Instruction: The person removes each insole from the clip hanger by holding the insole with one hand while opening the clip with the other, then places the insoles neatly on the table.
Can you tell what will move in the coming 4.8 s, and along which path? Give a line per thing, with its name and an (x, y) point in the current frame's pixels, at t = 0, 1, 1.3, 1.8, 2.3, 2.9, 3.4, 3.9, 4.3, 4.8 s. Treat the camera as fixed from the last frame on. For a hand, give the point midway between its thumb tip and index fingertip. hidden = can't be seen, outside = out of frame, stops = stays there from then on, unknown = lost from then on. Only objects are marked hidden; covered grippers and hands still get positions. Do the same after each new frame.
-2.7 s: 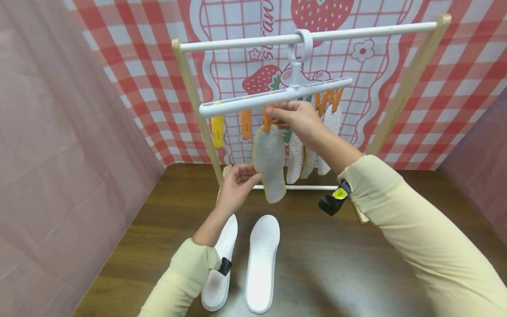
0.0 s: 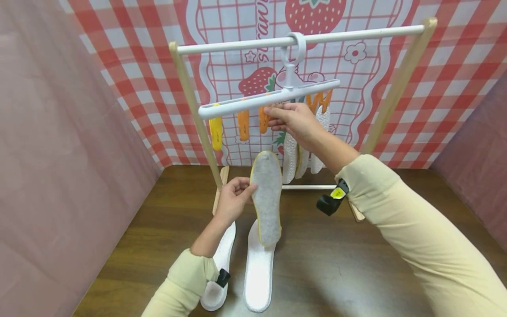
grey felt insole with yellow edge: (267, 198) (268, 204) (269, 206) (271, 213) (278, 220) (282, 227) (288, 241) (292, 250) (293, 255) (294, 261)
left hand: (260, 184) (262, 188) (262, 190) (266, 194) (271, 200) (276, 205) (282, 215) (286, 222) (287, 226) (290, 231)
right hand: (270, 113) (289, 115) (297, 114) (304, 113) (310, 115) (312, 118) (311, 118) (309, 114) stops

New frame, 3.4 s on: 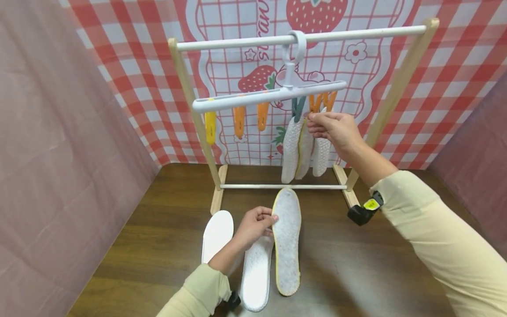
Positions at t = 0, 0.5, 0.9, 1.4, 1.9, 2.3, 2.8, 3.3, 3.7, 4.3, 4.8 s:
grey felt insole with yellow edge: (287, 240) (290, 250) (291, 255) (292, 260) (293, 262) (294, 263) (294, 263) (295, 265) stops
left hand: (281, 215) (284, 222) (286, 226) (288, 230) (290, 231) (291, 234) (288, 236) (287, 240) (287, 231) (281, 217) (274, 194)
right hand: (311, 117) (309, 113) (310, 111) (308, 111) (308, 108) (308, 107) (304, 107) (301, 105) (301, 109) stops

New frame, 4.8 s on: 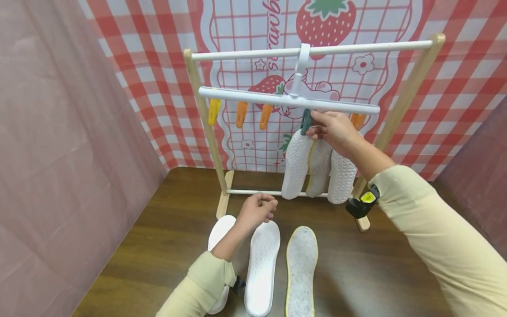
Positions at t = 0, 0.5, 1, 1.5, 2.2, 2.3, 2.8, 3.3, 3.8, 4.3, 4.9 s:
white textured insole: (296, 164) (296, 164) (301, 168) (300, 172) (299, 179) (298, 180) (292, 187) (294, 197) (296, 205) (299, 210) (305, 215)
left hand: (280, 200) (286, 172) (295, 156) (294, 159) (291, 162) (291, 162) (286, 167) (287, 175) (290, 183) (293, 187) (296, 192)
right hand: (312, 116) (313, 118) (315, 119) (314, 120) (310, 120) (310, 120) (311, 118) (310, 119) (309, 120) (311, 121) (321, 122)

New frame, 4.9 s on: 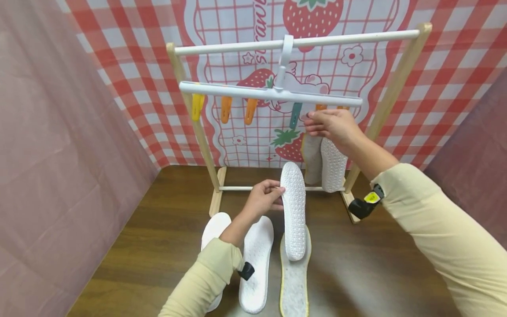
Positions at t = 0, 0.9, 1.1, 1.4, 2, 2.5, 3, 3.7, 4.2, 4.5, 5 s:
white textured insole: (294, 211) (306, 223) (310, 226) (317, 233) (330, 250) (333, 258) (334, 261) (333, 264) (336, 267) stops
left hand: (288, 187) (299, 198) (303, 201) (309, 206) (320, 220) (323, 226) (323, 228) (323, 232) (324, 231) (313, 207) (296, 168)
right hand: (311, 117) (322, 121) (323, 121) (325, 122) (334, 124) (337, 127) (337, 130) (337, 131) (336, 131) (337, 128) (335, 120)

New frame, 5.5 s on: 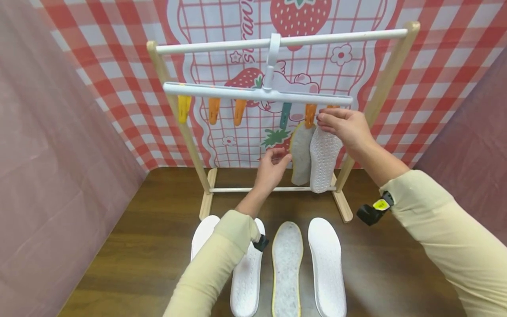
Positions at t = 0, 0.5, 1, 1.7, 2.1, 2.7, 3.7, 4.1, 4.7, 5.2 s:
grey felt insole with yellow edge: (300, 153) (303, 154) (303, 162) (302, 169) (302, 168) (305, 178) (298, 184) (296, 187) (297, 192) (299, 194)
left hand: (292, 153) (299, 149) (298, 152) (296, 157) (297, 158) (296, 166) (290, 170) (289, 172) (291, 174) (293, 176)
right hand: (323, 115) (322, 114) (320, 111) (315, 112) (314, 112) (317, 111) (315, 115) (321, 118) (349, 119) (368, 119)

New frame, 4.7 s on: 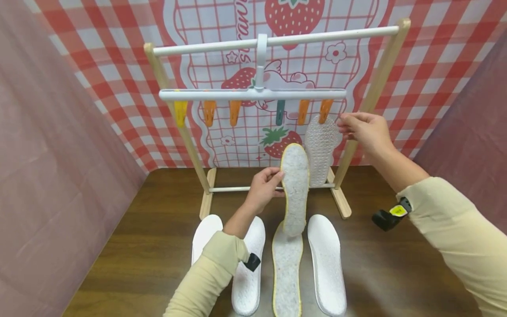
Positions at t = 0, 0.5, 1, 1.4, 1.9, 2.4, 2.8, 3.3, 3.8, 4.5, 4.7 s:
grey felt insole with yellow edge: (295, 189) (296, 191) (305, 192) (320, 198) (333, 206) (348, 219) (356, 232) (355, 242) (356, 256) (363, 267) (364, 268)
left hand: (289, 172) (290, 174) (300, 173) (315, 178) (328, 184) (341, 194) (347, 206) (345, 215) (344, 226) (348, 236) (349, 238)
right hand: (344, 116) (363, 116) (377, 110) stops

